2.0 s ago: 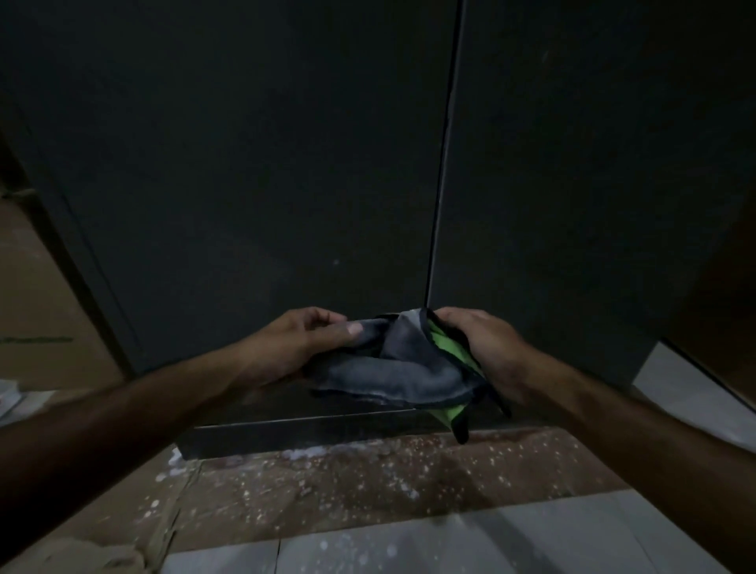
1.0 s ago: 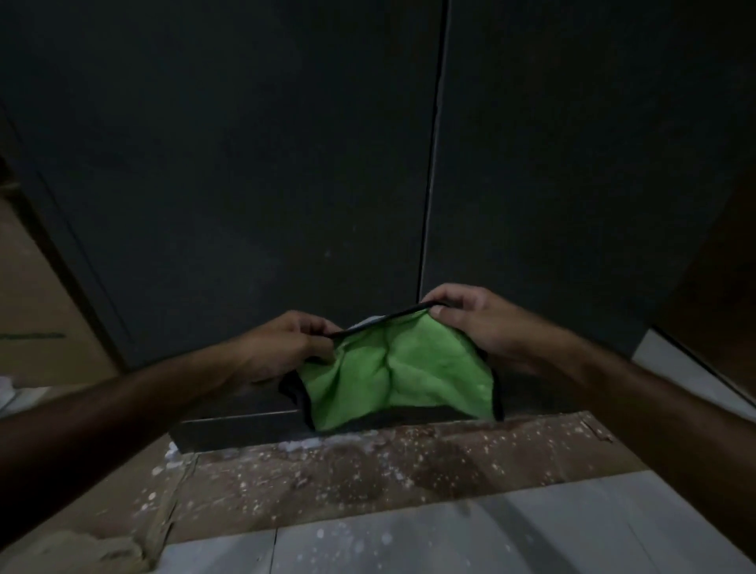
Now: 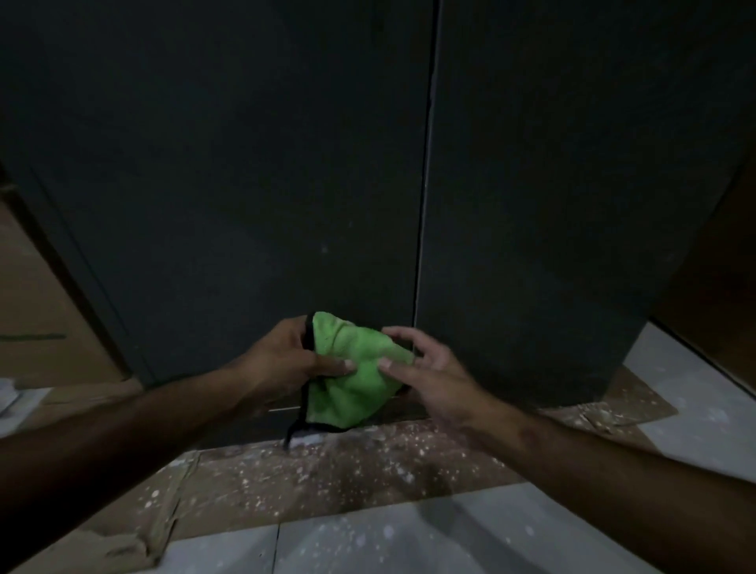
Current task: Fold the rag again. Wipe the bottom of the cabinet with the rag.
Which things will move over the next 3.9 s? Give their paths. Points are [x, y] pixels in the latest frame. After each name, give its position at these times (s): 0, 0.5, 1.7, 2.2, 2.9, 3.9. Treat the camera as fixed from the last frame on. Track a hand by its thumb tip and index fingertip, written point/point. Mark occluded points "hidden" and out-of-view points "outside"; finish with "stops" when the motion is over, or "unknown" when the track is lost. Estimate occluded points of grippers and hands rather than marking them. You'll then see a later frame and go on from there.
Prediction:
green and grey microfiber rag: [350, 373] [371, 373] [458, 193] [295, 243] [246, 355] [352, 375]
left hand: [352, 368]/[353, 341] [344, 373]/[333, 362] [291, 209]/[293, 159] [201, 226]/[194, 175] [112, 254]/[112, 211] [214, 292]/[180, 231]
right hand: [378, 365]/[378, 334] [396, 348]/[399, 345] [406, 209]/[434, 178] [286, 262]/[262, 229] [252, 363]/[235, 354] [364, 390]/[347, 378]

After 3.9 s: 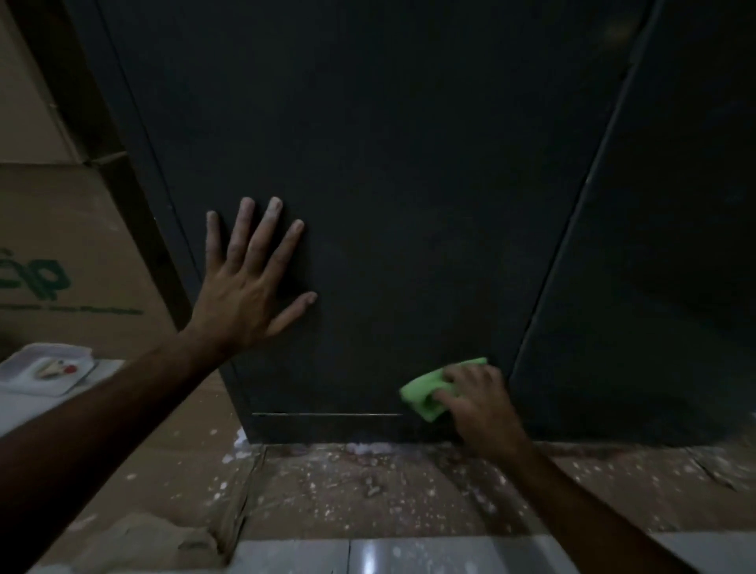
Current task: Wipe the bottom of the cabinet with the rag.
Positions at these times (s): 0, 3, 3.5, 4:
green and grey microfiber rag: [442, 388] hidden hidden [319, 435]

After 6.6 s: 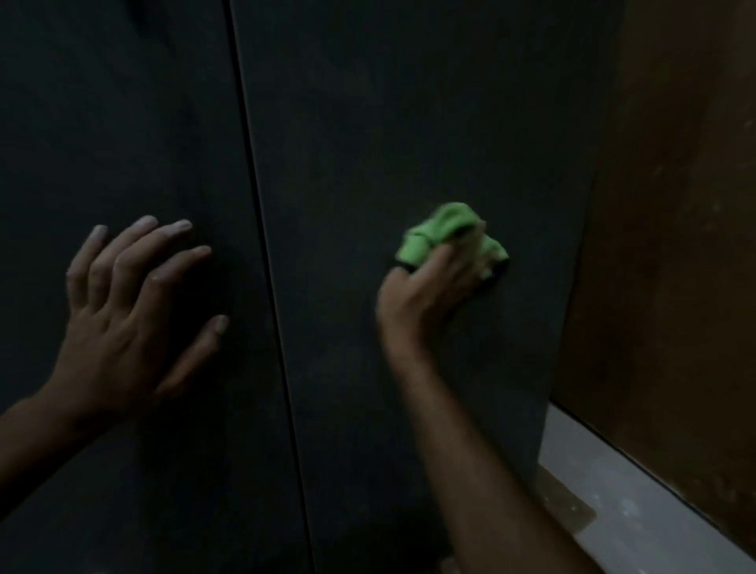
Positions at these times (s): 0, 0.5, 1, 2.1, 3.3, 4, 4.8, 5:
green and grey microfiber rag: [451, 243] [431, 152] [406, 39] outside outside hidden hidden outside

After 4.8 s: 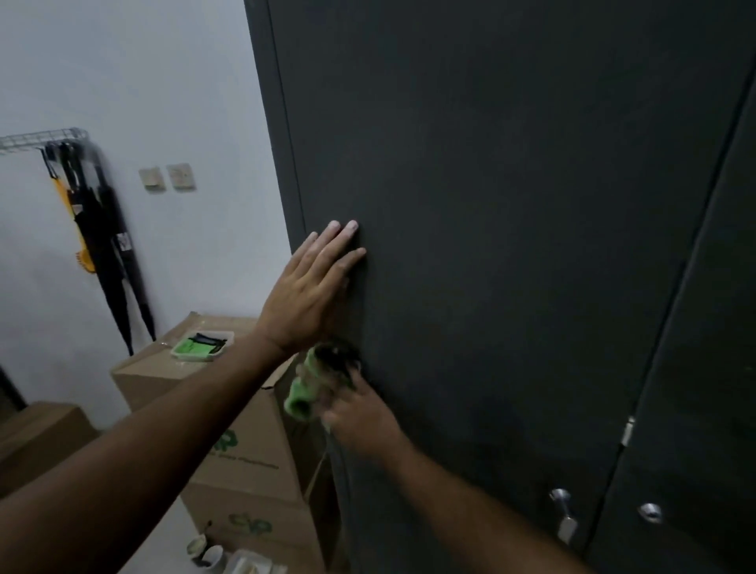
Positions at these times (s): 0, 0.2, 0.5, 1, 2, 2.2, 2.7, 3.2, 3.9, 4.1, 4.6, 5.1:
green and grey microfiber rag: [319, 379] [339, 464] [475, 454] [436, 394] outside outside outside outside outside outside outside outside
left hand: [340, 278]/[354, 245] [368, 310]/[362, 266] [390, 319]/[360, 267] [384, 312]/[363, 265] outside outside outside outside outside outside outside outside
right hand: [327, 410]/[305, 386] [350, 486]/[346, 483] [490, 475]/[477, 469] [462, 421]/[436, 410] outside outside outside outside outside outside outside outside

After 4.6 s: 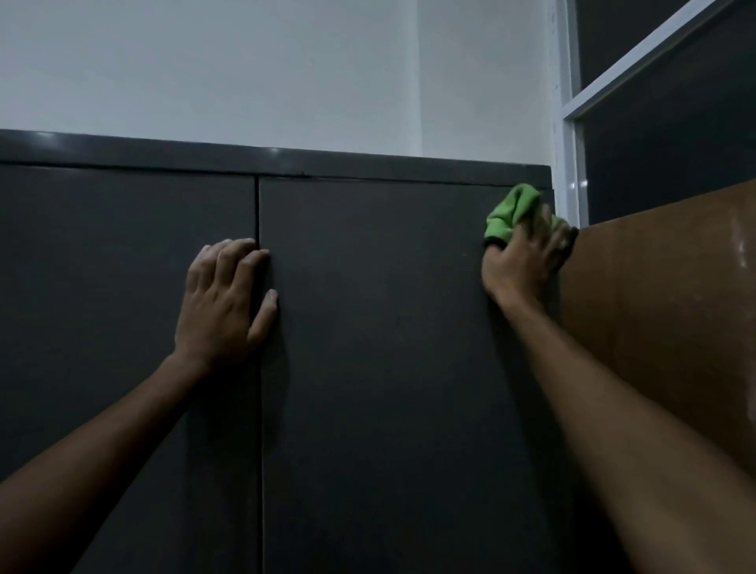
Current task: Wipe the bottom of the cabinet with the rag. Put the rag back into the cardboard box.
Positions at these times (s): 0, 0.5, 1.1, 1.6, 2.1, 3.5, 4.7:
green and grey microfiber rag: [527, 222] [470, 321] [507, 376] [258, 256] [212, 225] outside outside
left hand: [273, 290]/[258, 251] [269, 301]/[258, 258] [207, 362]/[213, 316] [101, 387]/[110, 339] outside outside outside
right hand: [491, 246]/[521, 215] [433, 349]/[461, 305] [459, 393]/[500, 361] [220, 293]/[240, 253] [178, 268]/[204, 215] outside outside

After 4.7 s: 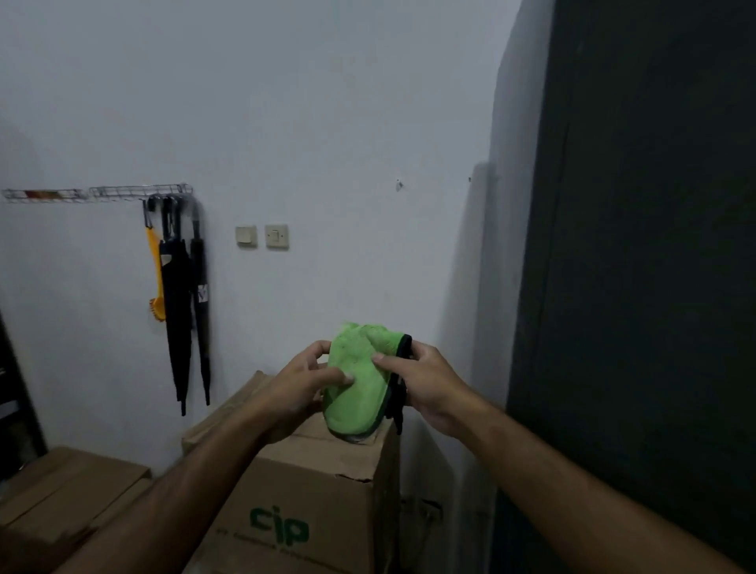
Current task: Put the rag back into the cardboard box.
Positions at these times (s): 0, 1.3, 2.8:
green and grey microfiber rag: [364, 379] [292, 353] [265, 392]
left hand: [348, 377]/[352, 358] [288, 350]/[286, 350] [280, 356]/[284, 336]
right hand: [373, 356]/[370, 347] [294, 345]/[303, 344] [302, 363]/[314, 346]

